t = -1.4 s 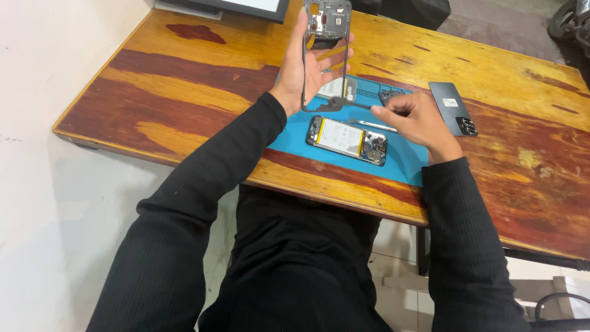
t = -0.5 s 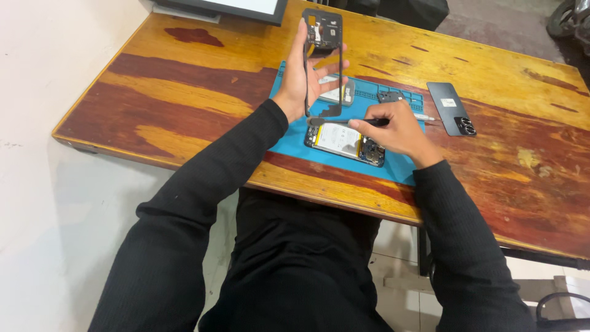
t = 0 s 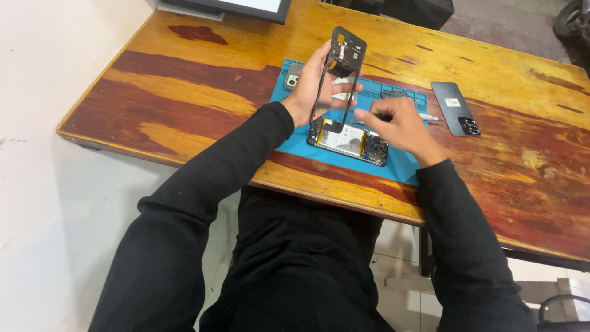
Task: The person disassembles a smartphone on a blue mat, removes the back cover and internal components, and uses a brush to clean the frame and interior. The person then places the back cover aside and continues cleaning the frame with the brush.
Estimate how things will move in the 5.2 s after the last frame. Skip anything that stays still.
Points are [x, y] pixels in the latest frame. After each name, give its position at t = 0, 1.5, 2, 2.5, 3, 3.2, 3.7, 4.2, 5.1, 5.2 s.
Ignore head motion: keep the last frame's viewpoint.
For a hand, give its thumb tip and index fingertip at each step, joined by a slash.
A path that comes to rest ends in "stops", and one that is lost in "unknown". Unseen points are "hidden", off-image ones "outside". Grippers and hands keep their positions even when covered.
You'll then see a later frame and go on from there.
black phone mid-frame: [338, 78] [331, 75] [340, 87] [327, 68] [293, 36] [306, 30] [311, 43] [328, 70] stops
small black cleaning brush: [361, 117] [394, 109] [389, 114] stops
thin metal pry tool: [379, 127] [379, 127] [379, 127] [381, 124] [389, 129] [394, 132] [394, 132] [394, 132] [387, 129] [390, 125]
left hand: [325, 42]/[356, 60] [334, 64]/[340, 40] [351, 84]/[356, 63] [336, 55]/[340, 42] outside outside [317, 21]/[320, 14] [338, 60]/[340, 45] [345, 82]/[344, 68] [345, 80]/[344, 68]
right hand: [359, 115]/[378, 128] [398, 114]/[405, 107] [397, 135]/[391, 124] [388, 132]/[385, 120] [348, 142]/[345, 136] [341, 133]/[348, 129] [303, 118]/[309, 117] [388, 130]/[388, 119] [383, 137]/[387, 128] [382, 131]/[386, 124]

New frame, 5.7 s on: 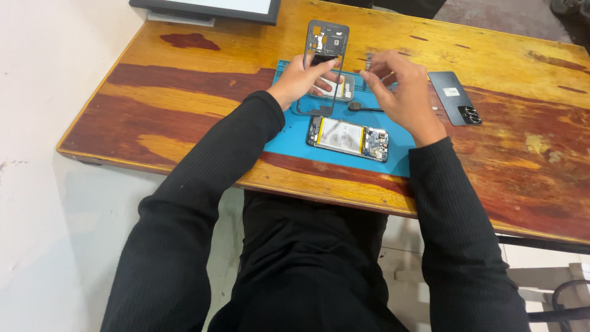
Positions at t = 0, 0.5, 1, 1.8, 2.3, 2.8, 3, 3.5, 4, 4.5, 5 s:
black phone mid-frame: [322, 69] [325, 71] [328, 67] [318, 53] [322, 53] [323, 55] [323, 55] [321, 56] [316, 68] [318, 71] [319, 71]
thin metal pry tool: [368, 68] [362, 80] [370, 71] [357, 80] [363, 40] [357, 60] [358, 60] [347, 62] [334, 72] stops
left hand: [333, 62]/[336, 63] [329, 57]/[339, 66] [308, 36]/[352, 62] [284, 25]/[339, 35] [290, 25]/[332, 31] [293, 28]/[328, 31] [293, 28]/[331, 32] [291, 27]/[329, 29] [322, 47]/[329, 42] [324, 54]/[330, 51] [326, 56]/[332, 51]
right hand: [363, 74]/[372, 70] [358, 83]/[366, 74] [373, 64]/[378, 68] [357, 86]/[357, 79] [365, 81]/[366, 53] [367, 71]/[365, 46] [367, 71]/[362, 49] [359, 76]/[354, 55] [349, 87]/[340, 64] [347, 92]/[339, 69] [348, 92]/[341, 69]

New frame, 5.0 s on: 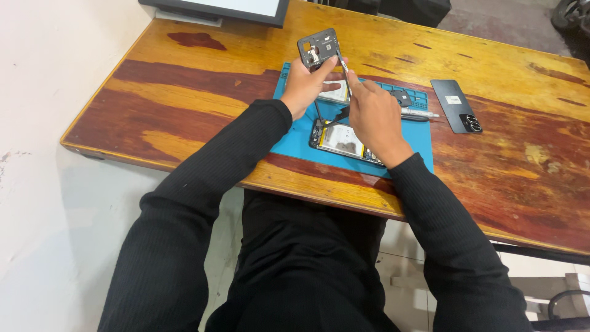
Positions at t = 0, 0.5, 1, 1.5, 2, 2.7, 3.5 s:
left hand: [333, 60]/[339, 55] [334, 59]/[337, 56] [334, 60]/[337, 58] [335, 61]/[340, 59] [338, 62]/[342, 63] stops

